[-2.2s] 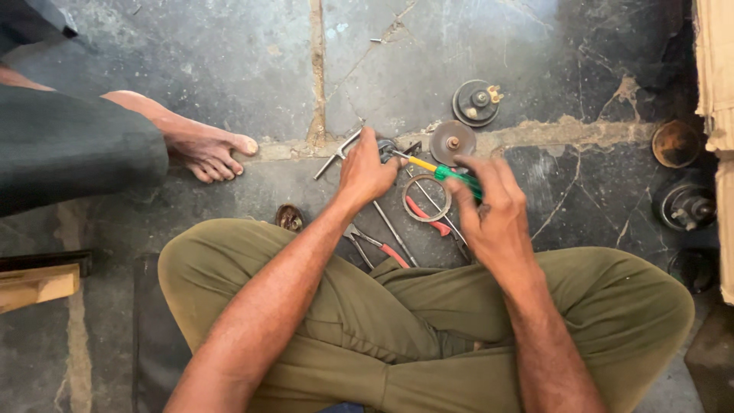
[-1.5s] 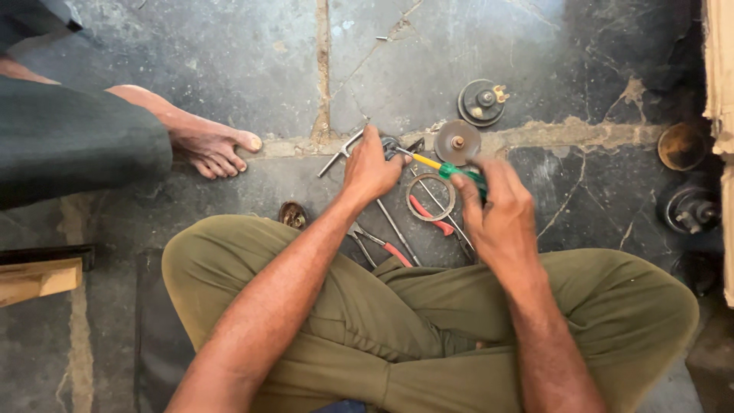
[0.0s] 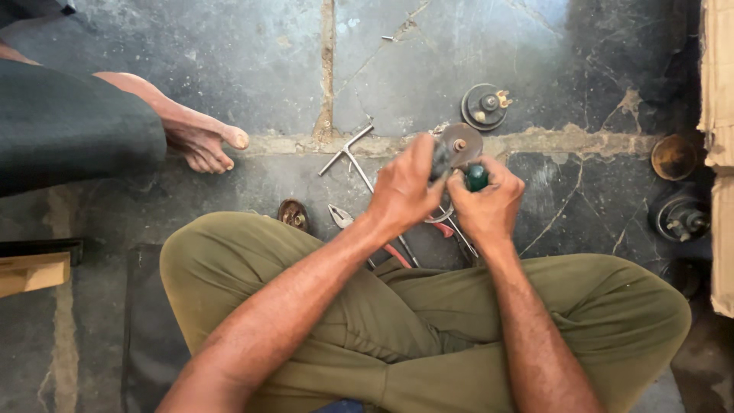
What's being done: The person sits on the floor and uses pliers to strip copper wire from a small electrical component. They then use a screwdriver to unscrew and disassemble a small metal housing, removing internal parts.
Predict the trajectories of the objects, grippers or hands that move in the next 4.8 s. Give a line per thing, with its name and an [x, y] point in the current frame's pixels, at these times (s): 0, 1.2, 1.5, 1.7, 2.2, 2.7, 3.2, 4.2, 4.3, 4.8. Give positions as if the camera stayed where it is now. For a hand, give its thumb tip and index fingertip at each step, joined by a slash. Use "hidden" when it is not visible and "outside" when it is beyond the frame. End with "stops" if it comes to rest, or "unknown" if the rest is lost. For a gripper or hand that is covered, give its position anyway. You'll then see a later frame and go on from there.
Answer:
round rusty metal horn housing with bracket: [437, 159] [444, 163] [424, 140] [436, 155] [419, 149] [417, 146] [413, 149] [390, 136] [393, 137] [406, 113]
green and yellow screwdriver: [475, 178] [470, 176] [511, 168] [480, 176] [463, 199] [470, 193] [540, 164] [493, 156] stops
left hand: [443, 175]/[431, 149] [442, 178]/[442, 150] [444, 150]/[428, 123] [452, 157]/[435, 128] [404, 109]/[446, 134] [396, 111]/[444, 131] [425, 122]/[423, 137] [387, 125]/[374, 123] [388, 123]/[373, 128] [394, 111]/[390, 110]
right hand: [457, 170]/[467, 169] [457, 169]/[471, 158] [491, 137]/[493, 134] [456, 155]/[453, 142] [482, 168]/[474, 134] [493, 169]/[486, 140] [593, 149]/[571, 135] [440, 197]/[473, 172] [446, 193]/[474, 179] [471, 196]/[474, 172]

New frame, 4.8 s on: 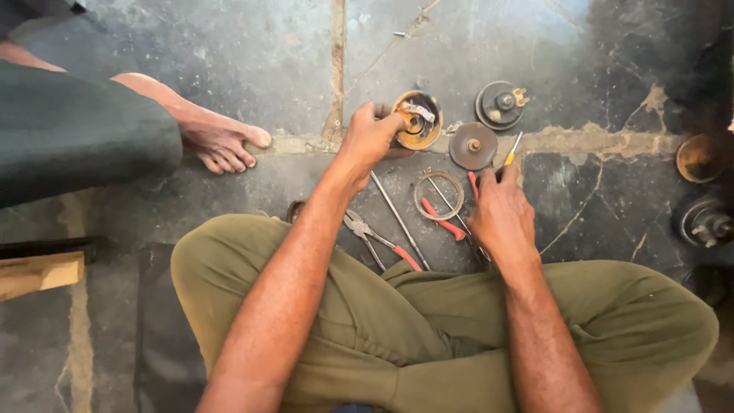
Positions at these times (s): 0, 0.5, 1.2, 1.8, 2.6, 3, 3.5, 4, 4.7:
round rusty metal horn housing with bracket: [416, 120] [415, 114] [377, 108] [370, 100] [383, 114] [392, 118] [412, 134] [430, 152] [414, 148]
green and yellow screwdriver: [505, 169] [503, 185] [460, 171] stops
red-handled combination pliers: [466, 229] [466, 229] [466, 229] [466, 229] [513, 213] [553, 185] [445, 183] [441, 189] [432, 182]
thin steel rod tool: [453, 210] [453, 210] [450, 219] [404, 224] stops
left hand: [404, 118]/[400, 116] [399, 112]/[402, 108] [334, 74]/[384, 82] [337, 72]/[371, 63] [352, 79]/[399, 70] [371, 78]/[412, 79] [398, 93]/[424, 93] [421, 112]/[440, 117] [399, 109]/[432, 126]
right hand: [482, 205]/[485, 180] [468, 208]/[485, 179] [475, 256]/[496, 237] [448, 230]/[461, 209] [538, 189]/[523, 183] [585, 163]/[567, 150] [440, 199]/[431, 181] [439, 200]/[432, 197] [421, 193]/[427, 199]

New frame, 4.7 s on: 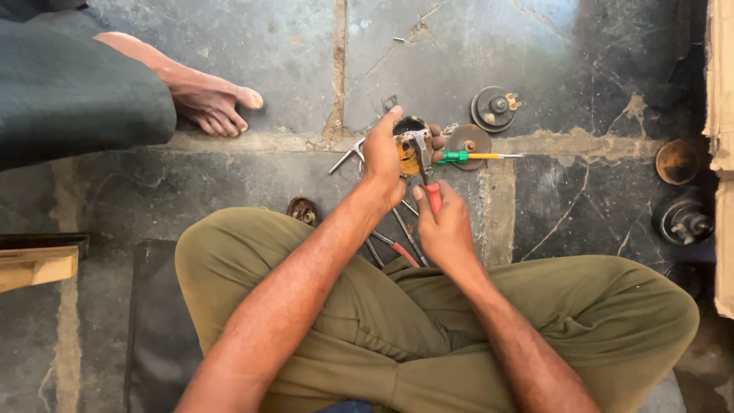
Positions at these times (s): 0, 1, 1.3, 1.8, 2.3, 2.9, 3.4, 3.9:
round rusty metal horn housing with bracket: [411, 147] [405, 140] [412, 150] [416, 167] [414, 153] [429, 166] [427, 168] [436, 171]
red-handled combination pliers: [428, 180] [445, 176] [463, 165] [453, 178] [453, 180] [504, 156] [506, 160] [496, 160]
left hand: [396, 110]/[428, 126] [391, 102]/[420, 121] [406, 107]/[432, 130] [418, 108]/[419, 151] [388, 88]/[432, 128] [396, 92]/[463, 158] [397, 96]/[458, 155] [401, 98]/[469, 162]
right hand: [417, 190]/[423, 197] [448, 193]/[452, 167] [473, 187]/[479, 140] [462, 197]/[462, 156] [453, 195]/[459, 174] [493, 162]/[489, 146] [490, 168]/[490, 140] [481, 168]/[478, 146]

